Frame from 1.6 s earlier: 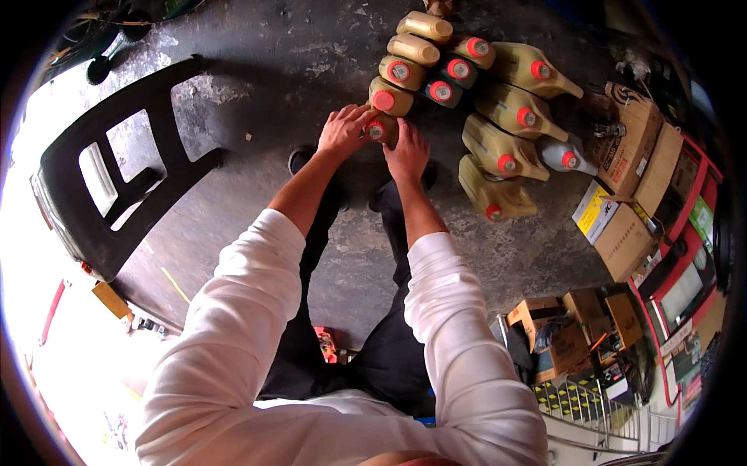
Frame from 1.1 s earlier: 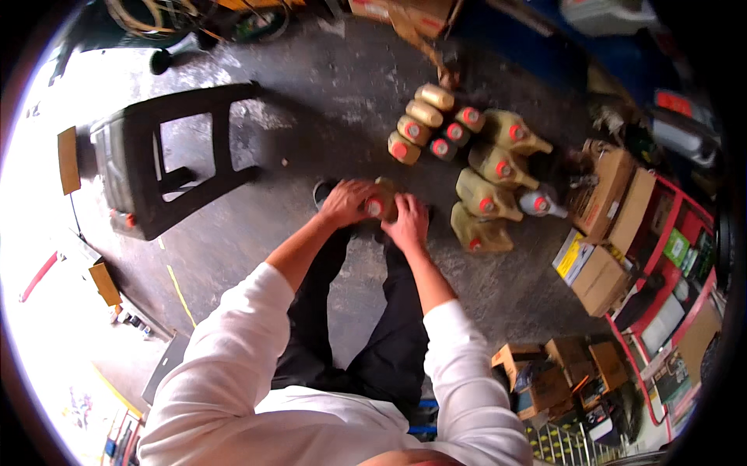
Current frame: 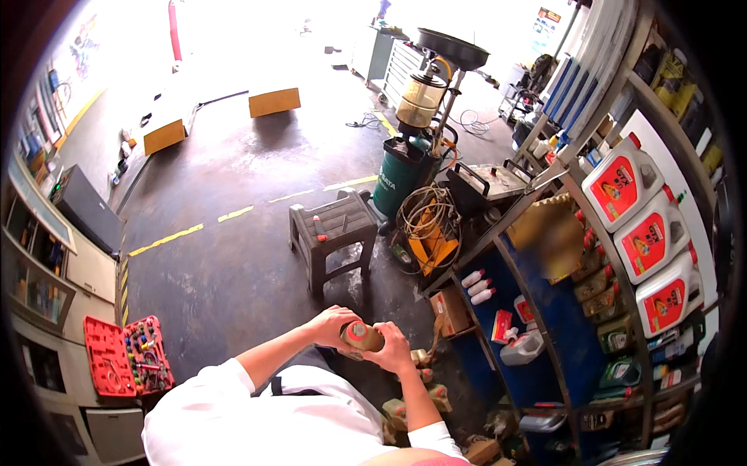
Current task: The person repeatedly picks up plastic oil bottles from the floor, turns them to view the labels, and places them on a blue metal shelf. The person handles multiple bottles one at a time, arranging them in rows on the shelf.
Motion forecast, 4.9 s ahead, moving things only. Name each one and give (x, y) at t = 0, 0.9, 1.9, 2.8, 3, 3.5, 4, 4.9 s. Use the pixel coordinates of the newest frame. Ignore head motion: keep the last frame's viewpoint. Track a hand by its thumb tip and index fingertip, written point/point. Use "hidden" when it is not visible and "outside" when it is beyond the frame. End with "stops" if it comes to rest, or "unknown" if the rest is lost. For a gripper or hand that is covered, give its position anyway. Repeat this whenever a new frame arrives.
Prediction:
gold oil bottle with red cap and orange label: (363, 337) (368, 351) (353, 306) (413, 324) (435, 330) (470, 350) (491, 346) (490, 322)
left hand: (353, 351)/(361, 325) (358, 359)/(363, 334) (340, 327)/(354, 303) (386, 338)/(399, 323) (406, 343)/(417, 326) (438, 357)/(453, 339) (459, 354)/(474, 340) (478, 332)/(476, 330)
right hand: (364, 351)/(376, 330) (363, 367)/(376, 339) (351, 331)/(367, 318) (395, 346)/(414, 337) (414, 351)/(431, 342) (444, 365)/(460, 355) (463, 361)/(478, 356) (486, 338)/(488, 341)

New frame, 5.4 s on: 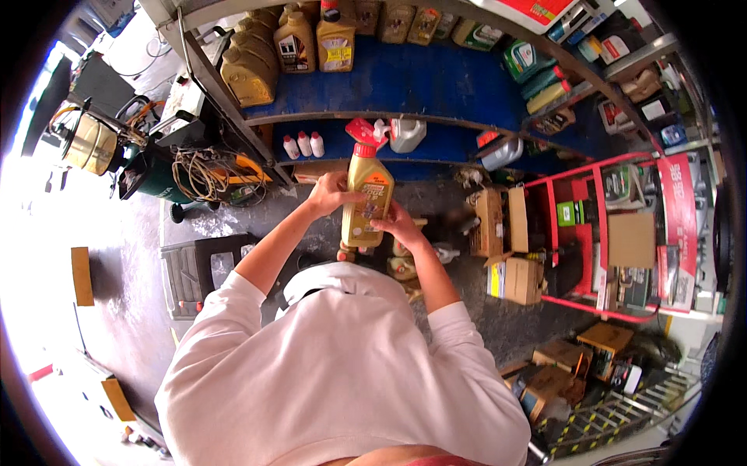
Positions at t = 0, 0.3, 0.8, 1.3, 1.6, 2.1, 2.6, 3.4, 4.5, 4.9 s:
gold oil bottle with red cap and orange label: (366, 199) (389, 169) (391, 85) (378, 45) (372, 27) (369, 17) (368, 27) stops
left hand: (362, 197)/(355, 186) (377, 171)/(371, 153) (381, 98)/(372, 78) (378, 91)/(362, 57) (376, 77)/(365, 46) (376, 41)/(366, 34) (366, 97)/(367, 92) (330, 245)/(334, 241) (305, 314)/(306, 309) (324, 290)/(318, 282)
right hand: (372, 222)/(373, 196) (385, 191)/(385, 164) (381, 111)/(394, 92) (376, 69)/(390, 54) (372, 49)/(390, 38) (371, 37)/(386, 30) (379, 84)/(379, 80) (363, 241)/(362, 239) (329, 302)/(327, 298) (355, 285)/(355, 277)

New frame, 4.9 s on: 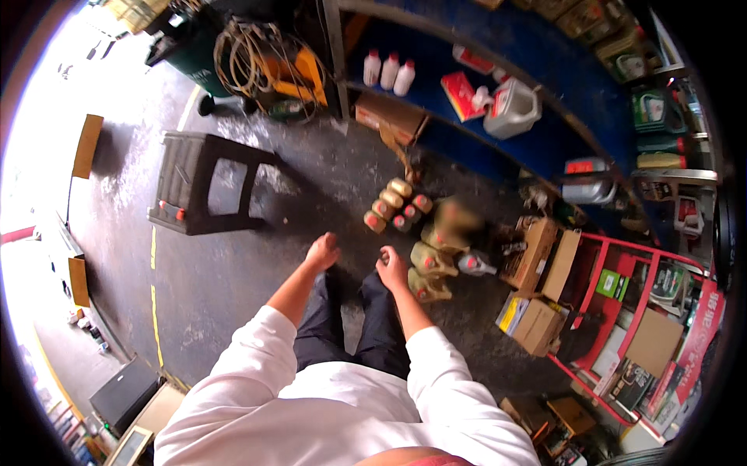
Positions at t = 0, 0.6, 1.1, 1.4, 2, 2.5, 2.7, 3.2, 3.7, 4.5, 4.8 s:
gold oil bottle with plain red cap: (375, 221) (375, 221) (372, 222) (370, 226) (365, 256) (365, 276) (361, 292) (315, 297) (285, 285) (263, 297) (263, 305)
left hand: (338, 250)/(335, 239) (355, 239)/(359, 217) (366, 230)/(376, 216) (365, 231)/(374, 221) (356, 266)/(368, 251) (350, 291)/(368, 267) (347, 304)/(361, 268) (301, 310)/(304, 254) (269, 300)/(269, 253) (244, 303)/(250, 270) (244, 322)/(249, 273)
right hand: (379, 260)/(383, 251) (373, 248)/(387, 234) (372, 233)/(383, 220) (369, 238)/(378, 226) (364, 274)/(373, 256) (366, 295)/(377, 273) (364, 308)/(377, 281) (335, 300)/(336, 251) (278, 259)/(279, 223) (294, 331)/(279, 294) (292, 339)/(277, 300)

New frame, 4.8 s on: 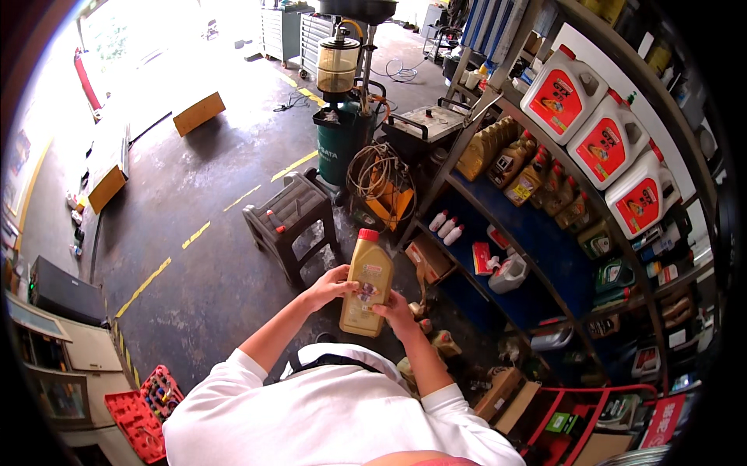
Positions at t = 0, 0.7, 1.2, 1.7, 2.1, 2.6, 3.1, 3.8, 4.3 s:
gold oil bottle with plain red cap: (366, 287) (340, 294) (358, 302) (391, 312) (440, 312) (494, 308) (502, 294) (519, 238) (535, 218)
left hand: (358, 285)/(361, 272) (340, 306)/(351, 292) (354, 312)/(367, 300) (377, 318)/(388, 308) (416, 316)/(421, 309) (465, 313)/(463, 305) (476, 296)/(469, 293) (500, 251)/(500, 245) (516, 231)/(525, 213)
right hand: (375, 308)/(371, 291) (355, 321)/(355, 305) (365, 329)/(367, 314) (386, 337)/(387, 324) (420, 335)/(419, 322) (466, 331)/(461, 316) (478, 314)/(472, 306) (494, 268)/(500, 259) (513, 241)/(527, 236)

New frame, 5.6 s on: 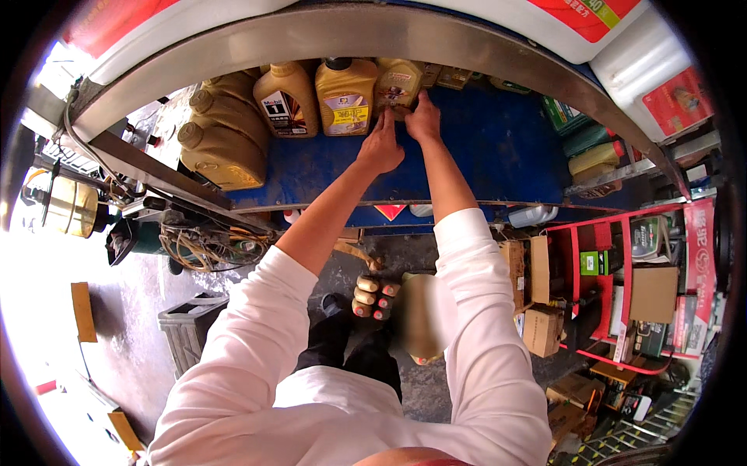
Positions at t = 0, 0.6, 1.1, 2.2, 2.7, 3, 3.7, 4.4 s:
left hand: (396, 148)/(384, 107) (341, 299)/(342, 285) (358, 349)/(358, 342) (361, 374)/(362, 366) (344, 358)/(341, 343) (345, 333)/(342, 313) (356, 319)/(358, 302) (359, 319)/(358, 306)
right hand: (397, 111)/(416, 90) (411, 238)/(411, 232) (418, 332)/(417, 329) (400, 370)/(401, 365) (373, 364)/(378, 351) (370, 344)/(377, 328) (365, 323)/(369, 309) (367, 323)/(369, 310)

